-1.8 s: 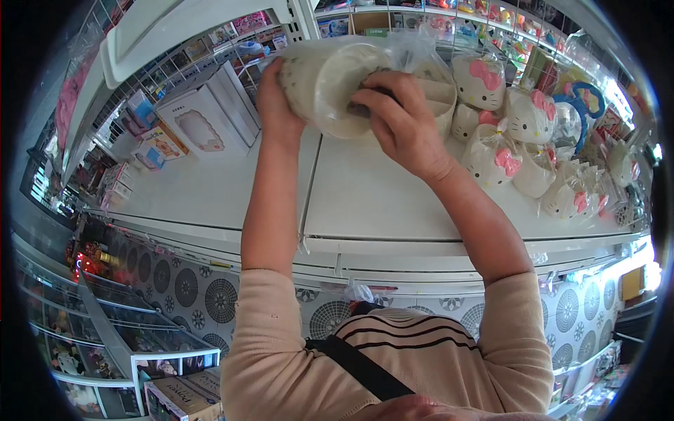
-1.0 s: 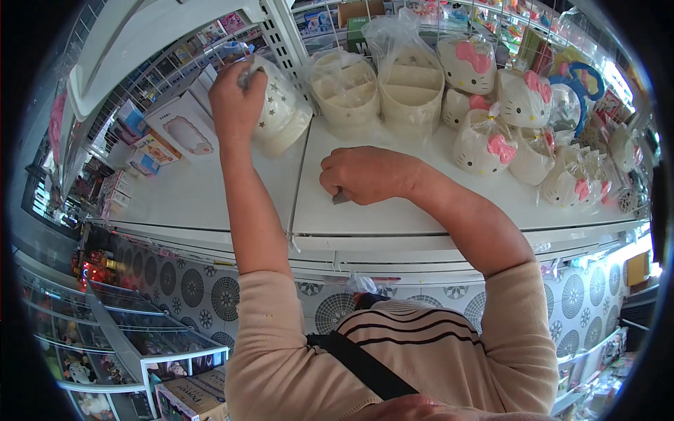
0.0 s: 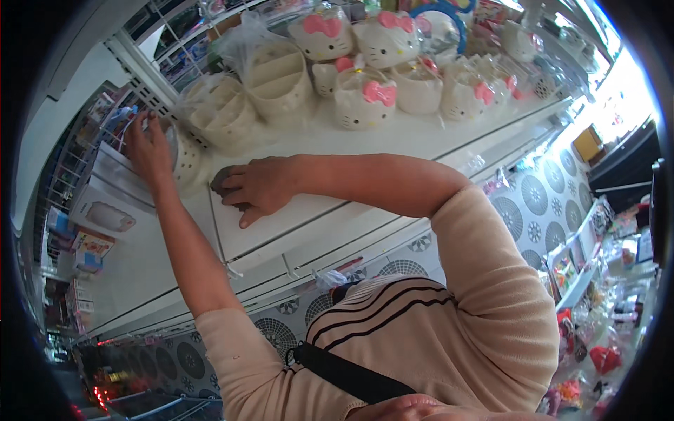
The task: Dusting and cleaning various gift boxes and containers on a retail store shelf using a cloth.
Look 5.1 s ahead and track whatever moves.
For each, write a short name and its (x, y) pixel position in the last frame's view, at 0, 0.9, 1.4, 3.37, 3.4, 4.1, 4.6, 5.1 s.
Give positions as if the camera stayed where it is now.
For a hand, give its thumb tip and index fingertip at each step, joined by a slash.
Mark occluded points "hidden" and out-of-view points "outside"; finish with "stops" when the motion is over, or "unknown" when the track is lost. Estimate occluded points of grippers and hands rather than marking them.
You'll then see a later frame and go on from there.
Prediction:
gray-brown cleaning cloth: (221, 181) (411, 134) (205, 231) (149, 283) (149, 285) (115, 284) (146, 247) (108, 291)
left hand: (153, 114)/(146, 111) (126, 138)/(120, 118) (132, 293)/(126, 289) (150, 284)/(127, 277) (150, 283)/(126, 276) (118, 287)/(114, 285) (150, 259)/(140, 238) (109, 292)/(105, 294)
right hand: (246, 227)/(231, 203) (387, 166)/(403, 144) (215, 281)/(206, 242) (130, 274)/(124, 253) (128, 274)/(121, 254) (128, 261)/(118, 245) (129, 258)/(123, 239) (130, 259)/(125, 244)

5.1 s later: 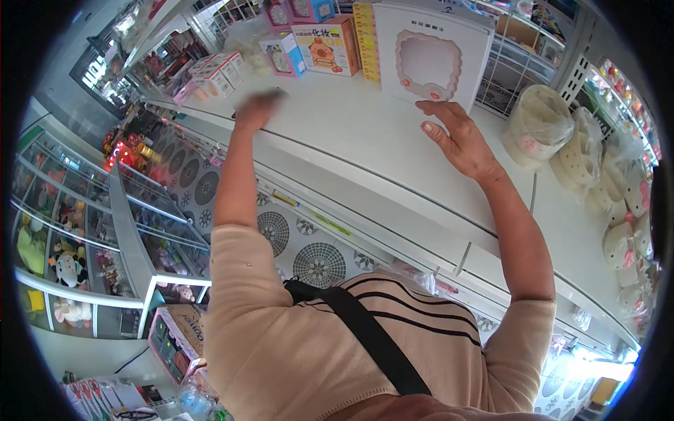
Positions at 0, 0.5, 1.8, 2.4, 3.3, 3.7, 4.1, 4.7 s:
gray-brown cleaning cloth: (272, 98) (393, 173) (416, 129) (488, 97) (495, 91) (500, 88) (511, 92) (393, 146)
white box with pink mirror picture: (429, 59) (429, 59) (427, 60) (433, 66) (444, 77) (438, 80) (439, 82) (364, 99)
left hand: (274, 100)/(262, 95) (390, 199)/(392, 158) (380, 18)/(375, 12) (377, 27)/(376, 26) (400, 34)/(394, 23) (400, 35)/(379, 14) (403, 31)/(383, 10) (370, 37)/(395, 29)
right hand: (426, 127)/(424, 107) (424, 131)/(420, 115) (448, 116)/(439, 102) (520, 94)/(517, 77) (494, 87)/(488, 95) (497, 86)/(492, 85) (500, 86)/(500, 80) (404, 192)/(385, 166)

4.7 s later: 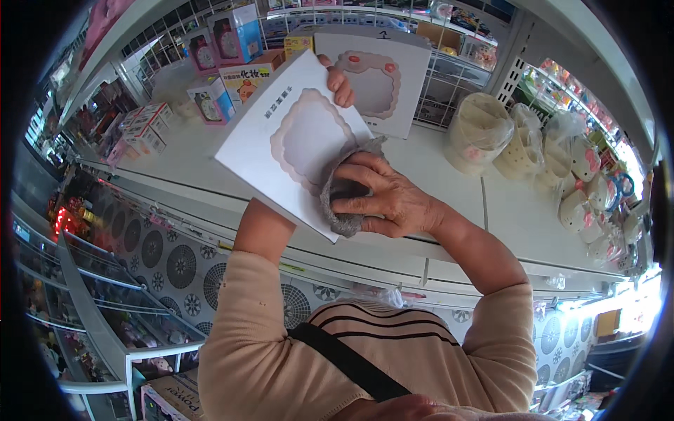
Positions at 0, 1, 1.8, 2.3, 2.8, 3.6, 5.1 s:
gray-brown cleaning cloth: (342, 187) (298, 191) (337, 201) (364, 165) (369, 130) (361, 144) (369, 137)
white box with pink mirror picture: (303, 142) (256, 132) (276, 121) (256, 121) (269, 122) (298, 79) (336, 65)
left hand: (304, 74)/(331, 62) (246, 125)/(257, 119) (256, 73)/(269, 74) (248, 80)/(259, 79) (248, 81)/(260, 78) (232, 72)/(252, 54) (244, 59)/(268, 39)
right hand: (362, 231)/(339, 211) (325, 234)/(295, 196) (351, 154)/(359, 109) (378, 125)/(365, 113) (374, 120)/(371, 105) (363, 133)/(376, 91) (373, 111)/(376, 109)

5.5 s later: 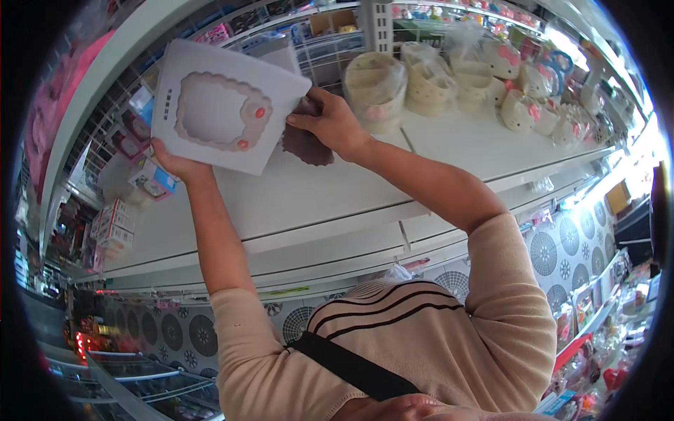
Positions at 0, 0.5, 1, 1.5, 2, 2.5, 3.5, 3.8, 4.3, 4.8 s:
gray-brown cleaning cloth: (306, 140) (480, 135) (494, 147) (491, 146) (491, 148) (492, 149) (494, 147) (501, 147) (461, 131) (322, 70)
white box with pink mirror picture: (223, 108) (348, 103) (465, 95) (461, 88) (458, 86) (458, 83) stops
white box with pink mirror picture: (276, 57) (276, 57) (276, 57) (276, 57) (276, 57) (276, 57) (276, 57) (276, 57) (276, 57) (234, 114)
left hand: (152, 139)/(164, 108) (250, 80)/(267, 61) (427, 51)/(430, 44) (440, 89)/(416, 56) (433, 90)/(405, 53) (428, 98)/(405, 60) (433, 97)/(411, 55) (454, 96)/(453, 57) (254, 83)/(234, 65) (227, 113)/(205, 98)
right hand: (293, 121)/(295, 104) (477, 118)/(477, 105) (487, 122)/(495, 106) (485, 127)/(492, 114) (486, 129)/(493, 115) (487, 130)/(494, 115) (493, 125)/(500, 112) (501, 125)/(505, 112) (461, 111)/(458, 94) (322, 37)/(325, 33)

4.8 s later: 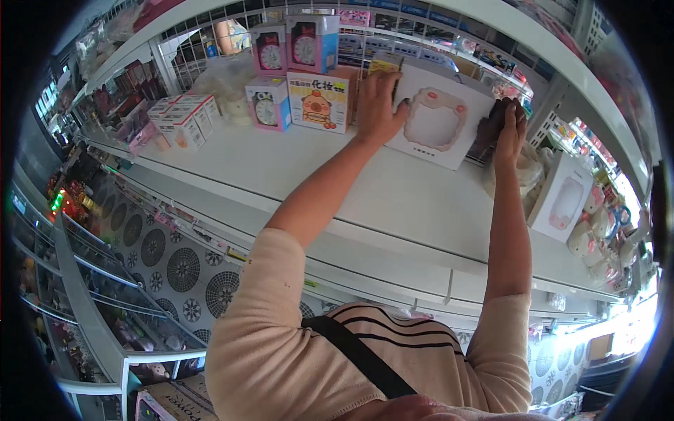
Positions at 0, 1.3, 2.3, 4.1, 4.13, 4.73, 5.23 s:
gray-brown cleaning cloth: (490, 127) (465, 161) (493, 147) (516, 129) (515, 129) (473, 154) (483, 142)
white box with pink mirror picture: (436, 117) (441, 122) (435, 133) (456, 145) (455, 143) (422, 101) (421, 96)
left hand: (404, 103)/(400, 77) (409, 110)/(401, 83) (421, 117)/(408, 99) (437, 143)/(432, 110) (437, 142)/(433, 109) (385, 91)/(372, 72) (381, 87)/(372, 71)
right hand: (509, 106)/(507, 101) (474, 125)/(477, 129) (504, 126)/(499, 126) (514, 128)/(519, 121) (523, 129)/(525, 123) (485, 131)/(472, 131) (500, 126)/(487, 120)

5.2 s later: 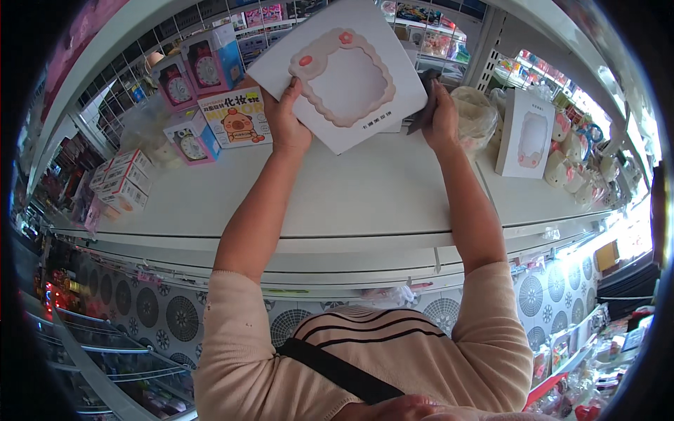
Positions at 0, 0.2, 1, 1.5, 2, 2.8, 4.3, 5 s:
gray-brown cleaning cloth: (424, 104) (423, 102) (397, 112) (415, 97) (336, 124) (332, 185) hidden (341, 170)
white box with pink mirror picture: (341, 77) (335, 74) (325, 70) (360, 97) (370, 104) (367, 103) (521, 148) (518, 144)
left hand: (294, 83)/(281, 69) (288, 82)/(278, 70) (280, 80)/(269, 71) (326, 91)/(307, 76) (298, 91)/(318, 85) (308, 92)/(304, 82) (498, 131)/(485, 98) (318, 88)/(301, 64)
right hand: (438, 82)/(423, 80) (444, 82)/(432, 79) (399, 88)/(390, 94) (414, 94)/(418, 72) (344, 152)/(320, 130) (335, 188)/(332, 176) (329, 178)/(324, 173) (341, 173)/(333, 172)

